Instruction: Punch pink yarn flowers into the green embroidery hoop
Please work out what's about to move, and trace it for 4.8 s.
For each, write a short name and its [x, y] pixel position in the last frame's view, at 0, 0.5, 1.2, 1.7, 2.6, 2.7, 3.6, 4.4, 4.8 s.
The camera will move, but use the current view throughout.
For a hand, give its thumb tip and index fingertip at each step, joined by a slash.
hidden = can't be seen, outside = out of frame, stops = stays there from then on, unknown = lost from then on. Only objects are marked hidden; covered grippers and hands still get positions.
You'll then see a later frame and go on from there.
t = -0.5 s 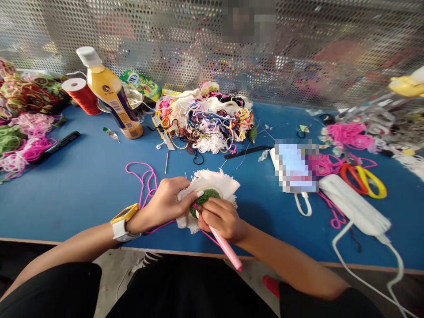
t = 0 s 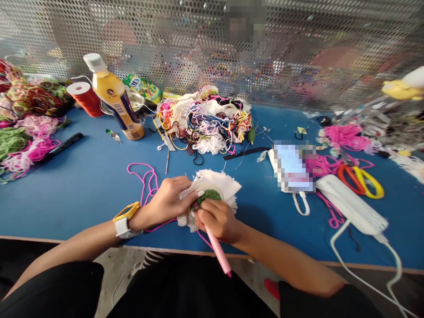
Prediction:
embroidery hoop with white cloth and green stitching: [207, 197] [203, 190] [198, 191] stops
pink punch needle: [217, 246] [226, 218] [231, 211] [217, 220] [231, 213] [229, 215] [228, 205] [231, 207] [209, 218]
left hand: [199, 191]/[185, 200] [194, 185]/[179, 195] [192, 179]/[186, 185] [191, 179]/[185, 185] [194, 179]/[189, 185] [193, 179]/[188, 185] [192, 180]/[187, 186] [191, 180]/[187, 186] [191, 182]/[183, 190]
right hand: [197, 211]/[201, 223] [202, 199]/[210, 212] [207, 200]/[213, 206] [199, 204]/[202, 213] [207, 200]/[216, 211] [206, 201]/[215, 212] [207, 200]/[216, 208] [208, 201]/[214, 208] [196, 208]/[196, 216]

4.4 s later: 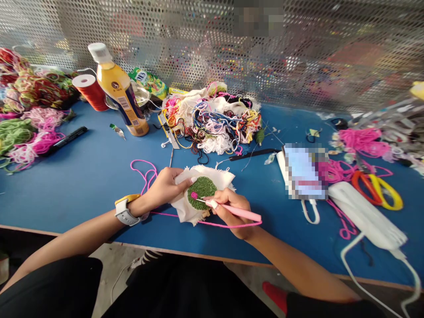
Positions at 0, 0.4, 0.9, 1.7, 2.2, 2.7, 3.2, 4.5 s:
pink punch needle: [236, 211] [212, 220] [236, 202] [233, 210] [214, 225] [220, 198] [231, 192] [221, 173]
left hand: [195, 180]/[190, 186] [195, 182]/[185, 189] [195, 181]/[189, 186] [195, 181]/[189, 187] [193, 181]/[183, 189] [198, 181]/[188, 187] [193, 175]/[187, 181] [178, 170]/[182, 163]
right hand: [212, 203]/[218, 211] [199, 210]/[199, 218] [213, 195]/[220, 204] [212, 202]/[216, 211] [198, 212]/[193, 211] [199, 195]/[202, 199] [206, 188]/[213, 194] [202, 181]/[207, 186]

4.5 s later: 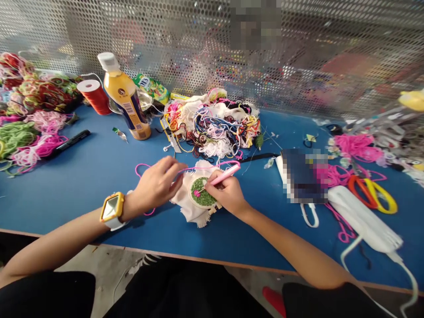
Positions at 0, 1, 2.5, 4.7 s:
pink punch needle: [223, 177] [227, 190] [230, 226] hidden
left hand: [181, 174]/[185, 167] [197, 210]/[200, 170] [201, 181]/[200, 188] [201, 182]/[199, 189]
right hand: [204, 184]/[210, 190] [206, 191]/[208, 195] [209, 211]/[208, 212] unknown

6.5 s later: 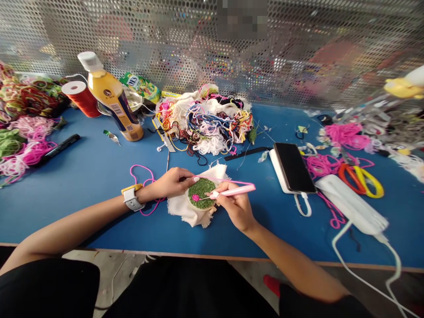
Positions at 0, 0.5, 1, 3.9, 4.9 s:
pink punch needle: [234, 191] [232, 185] [228, 178] hidden [193, 190]
scissors with red and yellow handles: [354, 173] [354, 173] [354, 173] hidden [243, 225]
left hand: [199, 179]/[195, 187] [197, 175]/[198, 176] [210, 192]/[219, 173] [193, 198]/[199, 188] [193, 193]/[197, 192]
right hand: [214, 193]/[217, 198] [213, 185]/[217, 198] [212, 177]/[211, 191] unknown

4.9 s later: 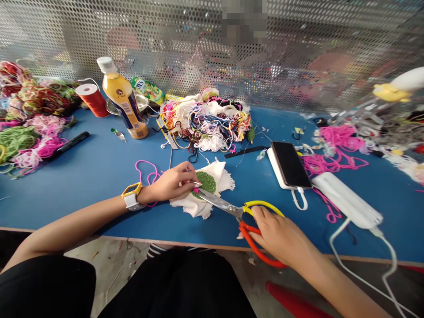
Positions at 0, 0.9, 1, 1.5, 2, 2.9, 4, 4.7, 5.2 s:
pink punch needle: [195, 183] [195, 183] [195, 183] [193, 180] [192, 181] [185, 171] [207, 168] [215, 165] [235, 172]
scissors with red and yellow handles: [241, 215] [237, 213] [237, 213] [259, 212] [239, 213] [257, 207] [272, 193] stops
left hand: [195, 185]/[199, 185] [196, 187]/[199, 186] [196, 186]/[199, 185] [195, 183]/[198, 181] [195, 183]/[198, 183] [192, 175]/[194, 171] [199, 181]/[198, 184] [191, 178]/[190, 187] [192, 182]/[194, 170]
right hand: [241, 225]/[253, 217] [241, 217]/[251, 217] [240, 218]/[251, 217] [256, 224]/[269, 218] [240, 222]/[252, 216] [259, 216]/[266, 213] [209, 164]/[205, 167] [235, 151]/[228, 156] [249, 151]/[258, 153]

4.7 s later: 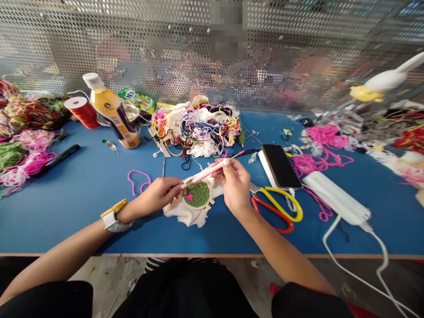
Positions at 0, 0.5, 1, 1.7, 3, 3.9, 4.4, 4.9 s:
pink punch needle: [207, 172] [227, 178] [228, 163] [214, 176] hidden [237, 187] stops
long strand of pink yarn: [140, 182] [137, 182] [140, 189] [134, 188] [143, 203] [143, 181] [143, 170] [139, 183]
left hand: [184, 187]/[184, 196] [185, 190]/[187, 178] [179, 188]/[181, 184] [173, 213]/[181, 199] [161, 160]/[169, 169] unknown
right hand: [225, 159]/[218, 163] [237, 158]/[246, 159] [241, 156]/[241, 142] [221, 170]/[219, 156] [212, 177]/[199, 176] [248, 161]/[243, 164] [236, 157]/[235, 161] [221, 122]/[214, 122]

